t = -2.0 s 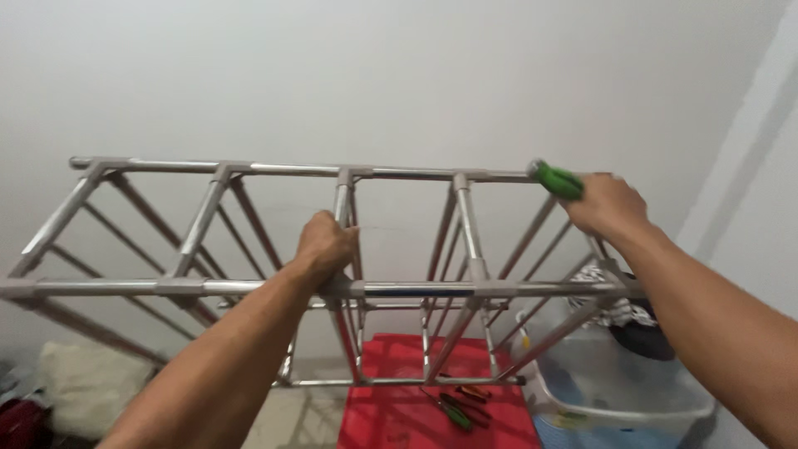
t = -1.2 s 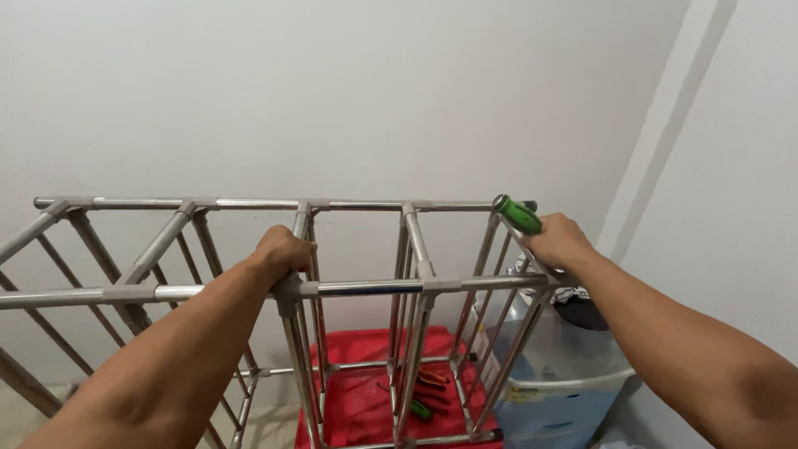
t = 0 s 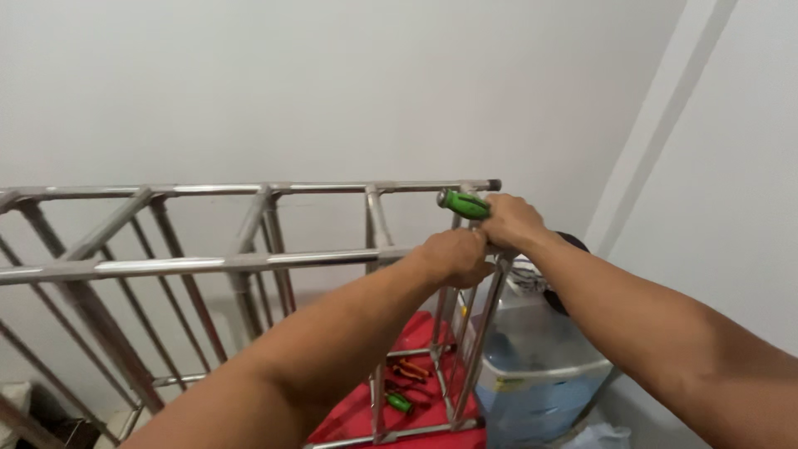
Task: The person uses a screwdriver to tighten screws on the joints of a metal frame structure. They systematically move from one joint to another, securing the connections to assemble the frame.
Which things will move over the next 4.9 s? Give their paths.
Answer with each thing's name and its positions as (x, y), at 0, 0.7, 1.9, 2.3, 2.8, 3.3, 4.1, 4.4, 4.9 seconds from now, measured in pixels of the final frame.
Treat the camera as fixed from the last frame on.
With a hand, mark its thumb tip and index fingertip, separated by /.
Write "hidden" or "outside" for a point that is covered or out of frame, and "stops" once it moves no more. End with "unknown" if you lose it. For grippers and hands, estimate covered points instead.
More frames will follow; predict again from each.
metal tube rack: (249, 299) (263, 283) stops
green-handled screwdriver: (481, 211) (530, 249) (544, 258) (522, 188) (436, 173) (407, 156) (382, 159) stops
black end cap: hidden (498, 260) (514, 259) (492, 198) (420, 179) (359, 186) (333, 195) (335, 195) (334, 202)
left hand: (496, 269)/(477, 248) (494, 264)/(483, 257) (506, 273)/(487, 256) (483, 244)/(453, 222) (426, 190)/(420, 178) (359, 175)/(367, 180) (326, 183)/(332, 191) (331, 176)/(335, 197) (333, 185)/(334, 198)
right hand: (481, 227)/(484, 217) (506, 241)/(498, 273) (522, 247)/(517, 260) (499, 184)/(497, 196) (420, 165)/(425, 180) (393, 135)/(395, 157) (368, 162)/(367, 155) (369, 156)/(369, 152) (372, 162)/(372, 158)

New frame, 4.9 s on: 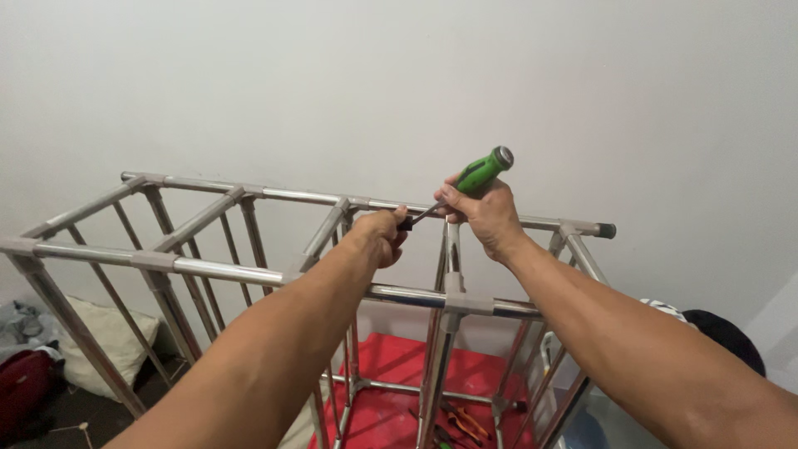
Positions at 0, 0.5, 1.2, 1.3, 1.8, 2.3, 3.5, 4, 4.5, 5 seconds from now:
green-handled screwdriver: (461, 186) (468, 187) (467, 188) (471, 184) (468, 186) (490, 179) (490, 192) (486, 194) (489, 193) (492, 190)
black end cap: (404, 223) (400, 218) (408, 214) (409, 215) (410, 213) (401, 219) (434, 207) (428, 210) stops
left hand: (404, 205)/(404, 219) (392, 199)/(402, 219) (402, 196)/(406, 212) (405, 197)/(409, 211) (402, 204)/(409, 212) (390, 210)/(404, 210) (424, 200)/(438, 198) (422, 192)/(432, 212) (423, 197)/(428, 212) (416, 199)/(424, 208)
right hand: (445, 189)/(446, 183) (454, 187)/(453, 182) (454, 186)/(454, 180) (458, 182)/(457, 179) (451, 184)/(456, 175) (475, 174)/(474, 173) (449, 195)/(456, 190) (446, 194)/(451, 194) (448, 196)/(455, 198) (452, 193)/(458, 198)

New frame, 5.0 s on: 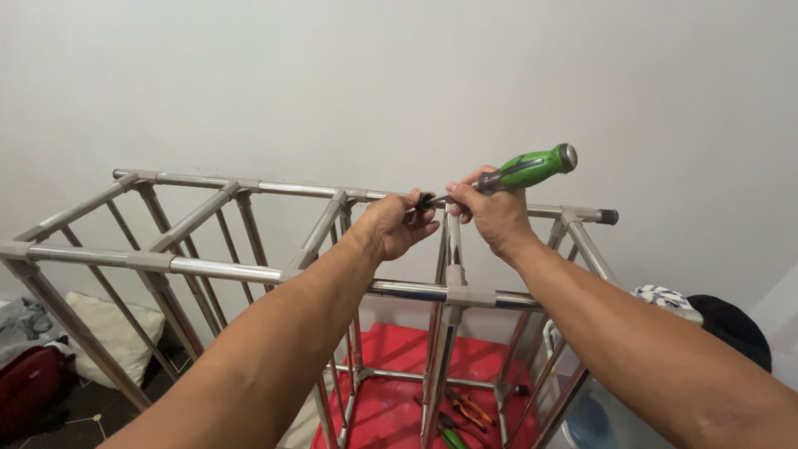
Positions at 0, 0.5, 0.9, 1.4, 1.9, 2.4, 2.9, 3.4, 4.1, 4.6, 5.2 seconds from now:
green-handled screwdriver: (493, 181) (503, 176) (503, 178) (493, 181) (500, 159) (485, 203) (486, 205) (509, 164) (508, 158) (533, 165) (519, 190)
black end cap: (424, 202) (424, 202) (426, 202) (426, 203) (420, 198) (422, 205) (422, 206) (444, 194) (449, 197) (455, 205) (482, 202)
left hand: (416, 190)/(423, 199) (418, 197)/(431, 196) (424, 194)/(426, 195) (433, 209)/(428, 196) (435, 205)/(430, 187) (444, 222)/(406, 175) (443, 220)/(404, 178) (438, 181)/(441, 189) (445, 183)/(454, 190) (455, 194)/(462, 194) (487, 175)/(490, 190)
right hand: (451, 184)/(458, 189) (462, 181)/(468, 188) (461, 178)/(468, 184) (453, 182)/(461, 186) (480, 176)/(485, 162) (490, 206)/(494, 207) (486, 208)/(496, 209) (512, 154)/(500, 171) (482, 161)/(497, 150) (498, 178)/(511, 169) (482, 202)/(488, 187)

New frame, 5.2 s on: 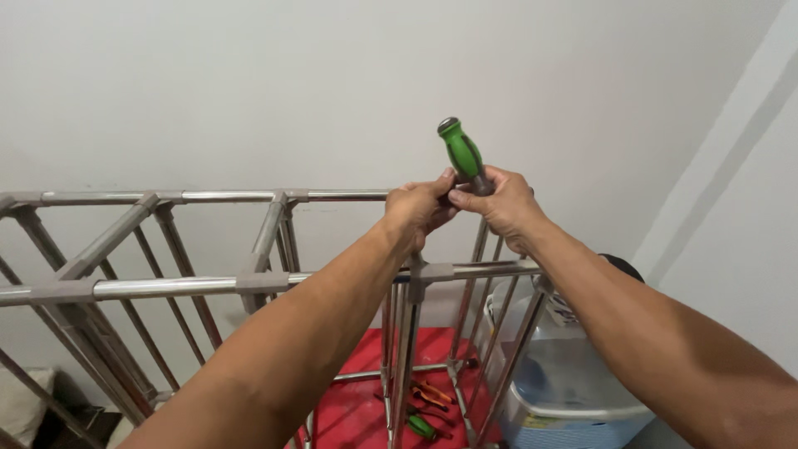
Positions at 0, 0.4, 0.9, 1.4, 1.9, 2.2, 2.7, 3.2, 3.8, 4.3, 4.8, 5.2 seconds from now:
green-handled screwdriver: (481, 183) (520, 185) (571, 224) (602, 269) (598, 280) (605, 276) (600, 283) (604, 283) (601, 288) stops
black end cap: (449, 196) (489, 195) (542, 237) (570, 281) (564, 287) (569, 283) (565, 289) (568, 288) stops
left hand: (451, 172)/(453, 186) (486, 198)/(486, 233) (555, 279)/(523, 264) (558, 291)/(534, 284) (552, 304)/(531, 288) (561, 301)/(538, 283) (549, 277)/(540, 280) (555, 287)/(535, 294) (567, 303)/(540, 293) (567, 301)/(549, 285) (570, 302)/(551, 290) (570, 304)/(551, 293)
right hand: (451, 196)/(454, 182) (495, 192)/(497, 192) (549, 234)/(547, 230) (580, 282)/(576, 275) (575, 292)/(571, 281) (579, 288)/(576, 278) (577, 297)/(571, 282) (579, 298)/(572, 280) (575, 304)/(571, 284) stops

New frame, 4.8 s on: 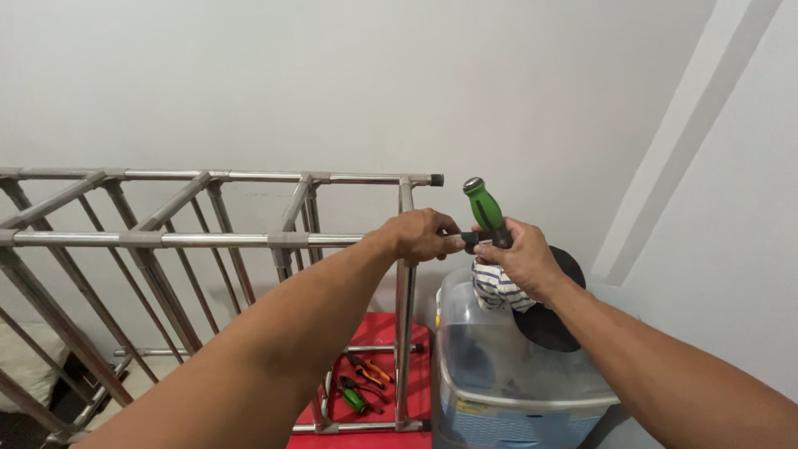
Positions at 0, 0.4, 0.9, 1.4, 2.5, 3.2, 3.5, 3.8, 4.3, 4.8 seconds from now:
green-handled screwdriver: (500, 234) (497, 237) (499, 238) (492, 237) (489, 232) (482, 236) (482, 236) (481, 235) (477, 236) (484, 232)
left hand: (463, 245)/(457, 239) (464, 247)/(456, 242) (466, 251)/(456, 247) (459, 254)/(448, 243) (443, 252)/(446, 234) stops
right hand: (477, 249)/(475, 230) (476, 253)/(475, 234) (477, 251)/(473, 233) (471, 252)/(469, 232) (470, 242)/(466, 237) (469, 239)/(468, 247) (469, 235)/(473, 247) (468, 233)/(472, 247) (463, 231)/(469, 243) (470, 229)/(471, 242)

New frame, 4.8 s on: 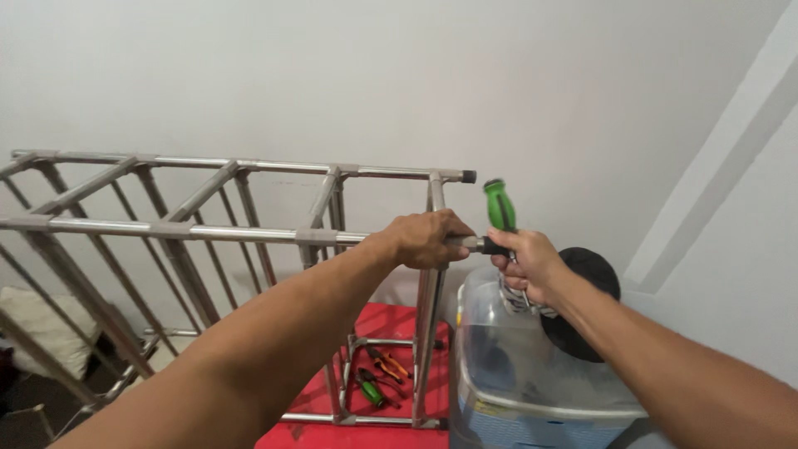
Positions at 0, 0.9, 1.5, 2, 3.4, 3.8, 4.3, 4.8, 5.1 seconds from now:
green-handled screwdriver: (507, 233) (504, 234) (501, 231) (515, 217) (487, 164) stops
black end cap: (469, 176) (469, 176) (469, 176) (469, 176) (469, 163) stops
left hand: (467, 255)/(471, 236) (465, 258)/(467, 244) (463, 253)/(467, 233) (456, 217)/(457, 215) (460, 161)/(448, 161) (463, 162)/(448, 163) (460, 156)/(461, 154) stops
right hand: (493, 230)/(494, 243) (496, 231)/(491, 246) (485, 225)/(489, 241) (501, 207)/(502, 228) (464, 147)/(470, 164) (470, 146)/(476, 164) (467, 147)/(469, 157) (469, 148)/(475, 162) (476, 141)/(478, 166)

